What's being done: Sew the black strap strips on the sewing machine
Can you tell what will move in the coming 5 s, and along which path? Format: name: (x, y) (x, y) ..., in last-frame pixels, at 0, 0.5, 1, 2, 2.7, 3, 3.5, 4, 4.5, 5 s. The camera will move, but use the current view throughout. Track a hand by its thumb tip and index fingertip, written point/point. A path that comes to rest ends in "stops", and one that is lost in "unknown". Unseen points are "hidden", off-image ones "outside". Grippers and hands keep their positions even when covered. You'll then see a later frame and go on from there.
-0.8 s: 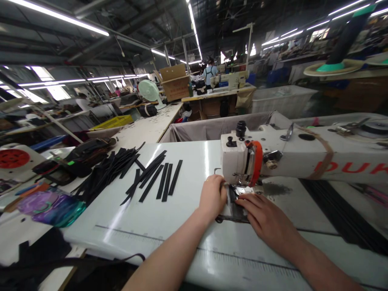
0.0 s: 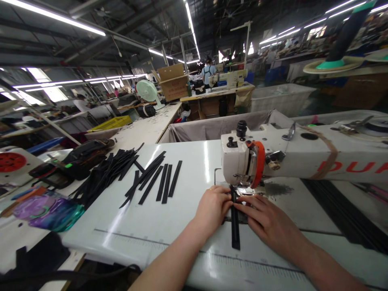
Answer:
black strap strip: (235, 218) (237, 222) (239, 219) (234, 194) (234, 194) (234, 193) (228, 190) (181, 177) stops
black strap strip: hidden hidden hidden hidden hidden hidden hidden (293, 200) (241, 231) (241, 237)
left hand: (232, 202)/(235, 205) (234, 203)/(237, 209) (235, 201)/(236, 208) (236, 199)/(237, 201) (236, 199)/(237, 198) (236, 198)/(237, 201) (229, 187)/(232, 189) (213, 183)/(210, 194) (233, 200)/(232, 193) (234, 198)/(235, 203)
right hand: (249, 213)/(234, 206) (250, 215)/(235, 208) (250, 214)/(236, 206) (250, 209)/(237, 199) (250, 208)/(238, 199) (250, 208)/(238, 199) (259, 205)/(247, 200) (299, 210)/(300, 212) (247, 226)/(230, 218) (251, 226)/(233, 213)

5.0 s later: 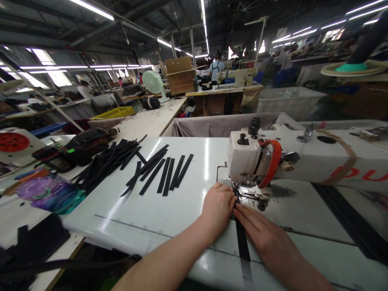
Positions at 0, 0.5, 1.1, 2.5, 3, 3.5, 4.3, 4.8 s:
black strap strip: (241, 234) (242, 235) (239, 215) (236, 193) (237, 197) (233, 196) (233, 215) (240, 230)
left hand: (236, 196)/(236, 202) (235, 193)/(234, 203) (234, 194)/(237, 199) (236, 194)/(238, 203) (230, 184)/(232, 185) (232, 187)/(231, 192) (234, 201)/(232, 203) (240, 216)/(237, 198)
right hand: (253, 225)/(235, 210) (249, 221)/(234, 208) (253, 220)/(238, 218) (252, 212)/(238, 201) (249, 212)/(238, 203) (246, 214)/(235, 202) (245, 216)/(234, 205) (246, 221)/(238, 219)

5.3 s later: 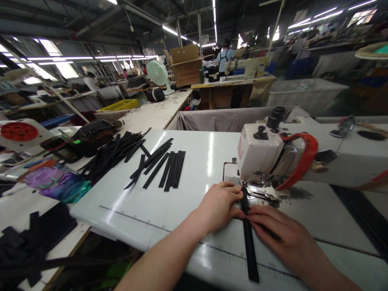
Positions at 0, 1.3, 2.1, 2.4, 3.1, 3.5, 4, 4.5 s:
black strap strip: (249, 234) (243, 218) (246, 221) (249, 221) (247, 201) (245, 193) stops
left hand: (247, 218)/(244, 206) (244, 206)/(241, 208) (245, 204)/(244, 211) (244, 204)/(247, 210) (246, 198)/(245, 202) stops
right hand: (255, 221)/(247, 219) (257, 216)/(244, 203) (257, 216)/(246, 204) (260, 215)/(247, 204) (264, 218)/(250, 214) (261, 211)/(248, 203) stops

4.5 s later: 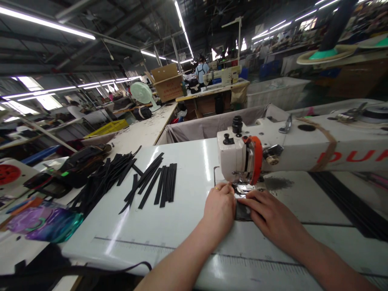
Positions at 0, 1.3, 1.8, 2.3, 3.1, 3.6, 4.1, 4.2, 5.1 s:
black strap strip: (173, 183) (173, 183) (173, 183) (173, 183) (173, 183) (173, 183) (173, 173) stops
black strap strip: (235, 190) (206, 189) (238, 217) (240, 219) (218, 216) (175, 190) (181, 202) stops
left hand: (237, 195)/(238, 199) (220, 187)/(223, 186) (247, 224)/(246, 218) (246, 226)/(247, 221) (241, 214)/(235, 214) (195, 174)/(191, 174) (168, 181)/(173, 181) (169, 182)/(174, 181) (170, 163)/(174, 169)
right hand: (253, 207)/(238, 201) (251, 208)/(240, 203) (251, 225)/(247, 231) (255, 231)/(245, 228) unknown

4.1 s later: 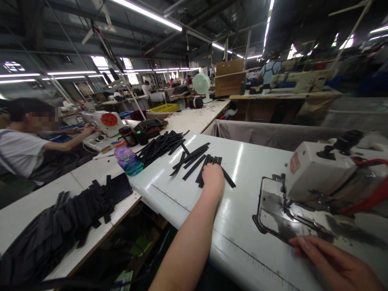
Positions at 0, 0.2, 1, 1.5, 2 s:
black strap strip: (218, 164) (220, 164) (231, 162) (236, 166) (237, 167)
left hand: (214, 169)/(216, 171) (214, 170)/(216, 171) (234, 153)/(234, 160) (245, 158)/(244, 162) (246, 160)/(245, 163)

